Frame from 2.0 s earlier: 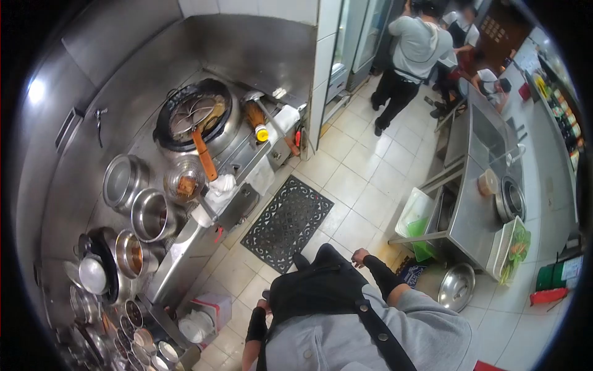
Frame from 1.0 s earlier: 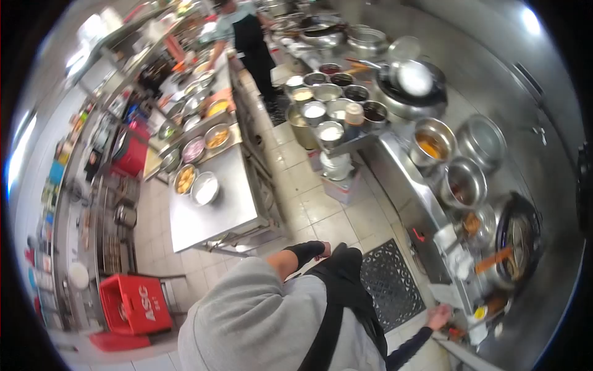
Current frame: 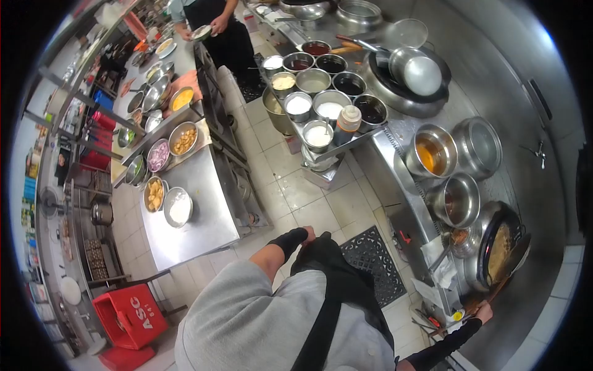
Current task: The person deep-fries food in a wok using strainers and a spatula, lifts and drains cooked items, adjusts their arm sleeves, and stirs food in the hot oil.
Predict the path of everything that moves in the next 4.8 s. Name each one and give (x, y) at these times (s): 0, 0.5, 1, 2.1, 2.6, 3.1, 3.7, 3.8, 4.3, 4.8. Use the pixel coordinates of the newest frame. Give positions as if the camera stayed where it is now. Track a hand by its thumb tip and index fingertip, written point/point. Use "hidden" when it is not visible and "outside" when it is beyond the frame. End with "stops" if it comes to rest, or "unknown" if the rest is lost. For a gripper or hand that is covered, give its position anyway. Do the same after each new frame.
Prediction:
mesh strainer with wooden handle: (506, 278) (500, 277) (516, 287) (514, 275) (528, 280) (509, 295) (520, 282) (521, 283) (521, 226) (525, 242)
left hand: (307, 244)/(305, 242) (347, 244)/(348, 246) (500, 363)/(493, 370) (335, 266)/(336, 269) (327, 271)/(327, 266) (325, 270)/(328, 267) (327, 276)/(328, 271) (327, 277)/(328, 272) (323, 277)/(324, 272) (322, 278)/(320, 275)
right hand: (483, 304)/(481, 304) (477, 314)/(478, 315) (488, 310)/(487, 310) (488, 312)/(489, 306) (503, 313)/(504, 308) (491, 315)/(490, 315) (498, 309)/(502, 301) (499, 310)/(503, 301) (498, 264)/(496, 263) (497, 292)/(502, 283)

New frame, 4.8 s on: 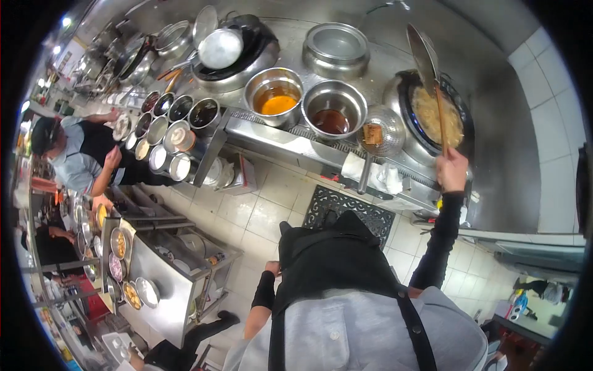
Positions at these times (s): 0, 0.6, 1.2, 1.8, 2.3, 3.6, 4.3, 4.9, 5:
mesh strainer with wooden handle: (435, 83) (464, 134) (473, 142) (459, 136) (463, 123) (465, 141) (460, 129) stops
left hand: (283, 268)/(280, 265) (312, 220)/(315, 223) (418, 367)/(437, 344) (458, 322)/(453, 320) (476, 352)/outside (374, 247)/(382, 239) (289, 253)/(291, 254) (289, 248)/(290, 249) (288, 246)/(290, 246)
right hand: (441, 160)/(440, 145) (463, 194)/(462, 191) (464, 179)/(462, 176) (460, 187)/(455, 178) (460, 193)/(461, 179) (462, 185)/(458, 176) (460, 190)/(457, 180) (459, 193)/(457, 188) (459, 193)/(457, 187)

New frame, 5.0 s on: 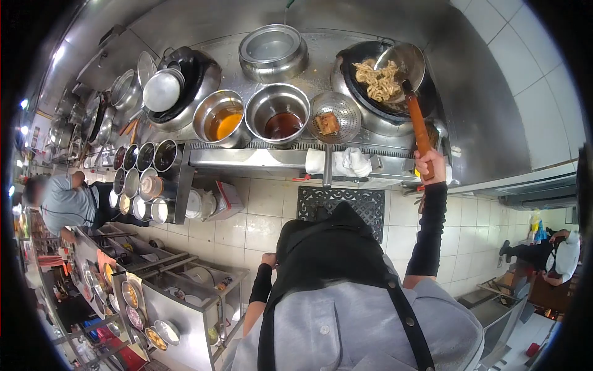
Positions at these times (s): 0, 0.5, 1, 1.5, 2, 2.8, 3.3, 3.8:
mesh strainer with wooden handle: (408, 87) (405, 84) (427, 80) (317, 55) (374, 76) (449, 93) (438, 100) (423, 96)
left hand: (277, 256)/(280, 255) (273, 259)/(279, 255) (280, 260)/(281, 261) (274, 264)/(273, 259) (275, 277)/(274, 273) (302, 253)/(304, 248) (319, 266)/(316, 262) (320, 268)/(316, 263)
right hand: (425, 157)/(422, 151) (419, 151)/(419, 147) (424, 141)/(425, 139) (341, 101)/(345, 95) (402, 144)/(400, 140) (443, 150)/(442, 145) (444, 147)/(441, 144) (439, 148)/(432, 141)

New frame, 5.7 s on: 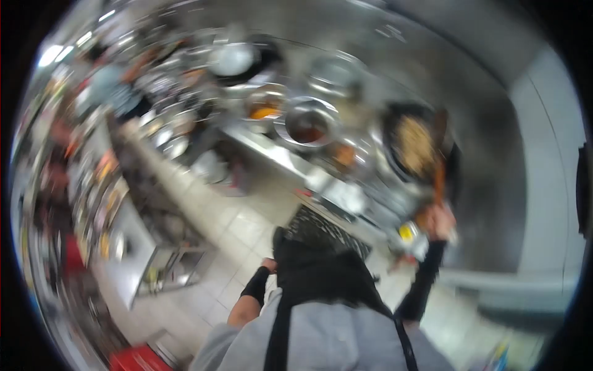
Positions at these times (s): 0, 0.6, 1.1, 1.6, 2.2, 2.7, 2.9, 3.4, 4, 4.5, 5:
mesh strainer with wooden handle: (440, 153) (451, 160) (407, 107) (404, 108) (420, 147) (402, 151) (405, 158) (445, 171) (459, 171) (441, 165) (457, 149)
perforated steel skimmer: (352, 154) (352, 154) (352, 154) (354, 154) (364, 151) (353, 106) (349, 121) (358, 124) (363, 107) (360, 151) (354, 155)
browned piece of pork belly: (345, 155) (345, 155) (345, 155) (347, 155) (359, 153) (374, 121) (382, 128) (428, 139) (446, 137) (425, 141) (445, 138)
left hand: (278, 273)/(273, 268) (276, 271)/(273, 267) (273, 268)/(270, 265) (321, 189)/(326, 194) (353, 183)/(350, 184) (351, 164)/(347, 166) (346, 169)/(343, 171) (344, 173)/(343, 175) (355, 135)/(349, 137) (338, 182)/(339, 186) (289, 222)/(293, 225)
right hand: (435, 207)/(435, 209) (432, 214)/(433, 210) (396, 161)/(398, 155) (402, 180)/(404, 168) (424, 247)/(424, 237) (413, 251)/(411, 233) (413, 255)/(410, 237) (435, 261)/(437, 244) (446, 255)/(446, 239) (440, 236)/(437, 225) (451, 197)/(449, 194)

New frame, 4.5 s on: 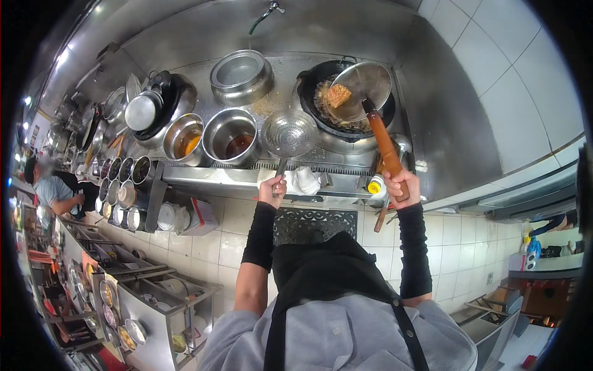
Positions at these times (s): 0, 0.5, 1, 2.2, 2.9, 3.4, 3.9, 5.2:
mesh strainer with wooden handle: (370, 109) (381, 85) (374, 88) (361, 102) (352, 97) (351, 117) stops
perforated steel skimmer: (289, 134) (286, 141) (286, 141) (286, 141) (286, 141) (286, 141) (276, 107) (228, 68)
browned piece of pork belly: (337, 96) (359, 82) (348, 96) hidden hidden hidden hidden hidden
left hand: (278, 176)/(281, 178) (259, 232)/(265, 233) (272, 273)/(275, 273) (270, 266)/(272, 267) (254, 292)/(256, 294) (226, 304)/(228, 301) (209, 303)/(212, 300) (195, 287)/(196, 284)
right hand: (398, 178)/(390, 168) (393, 133)/(390, 132) (389, 143)/(388, 140) (394, 173)/(389, 166) (352, 145)/(358, 136) (294, 188)/(304, 186) (259, 153)/(271, 160) (236, 77)/(236, 81)

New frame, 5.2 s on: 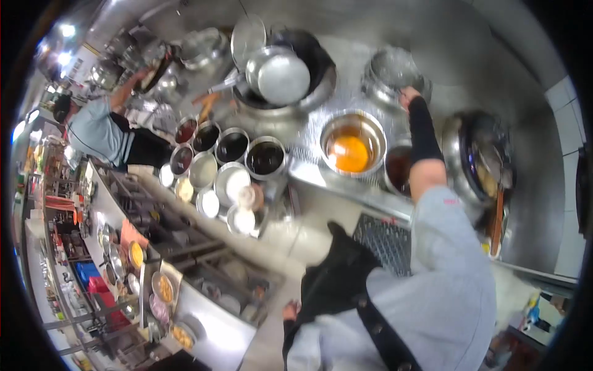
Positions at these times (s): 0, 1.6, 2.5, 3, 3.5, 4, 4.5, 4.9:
perforated steel skimmer: (395, 69) (449, 230) stops
left hand: (298, 300)/(297, 295) outside unknown
right hand: (403, 85)/(403, 89) (393, 307)/(393, 309) unknown

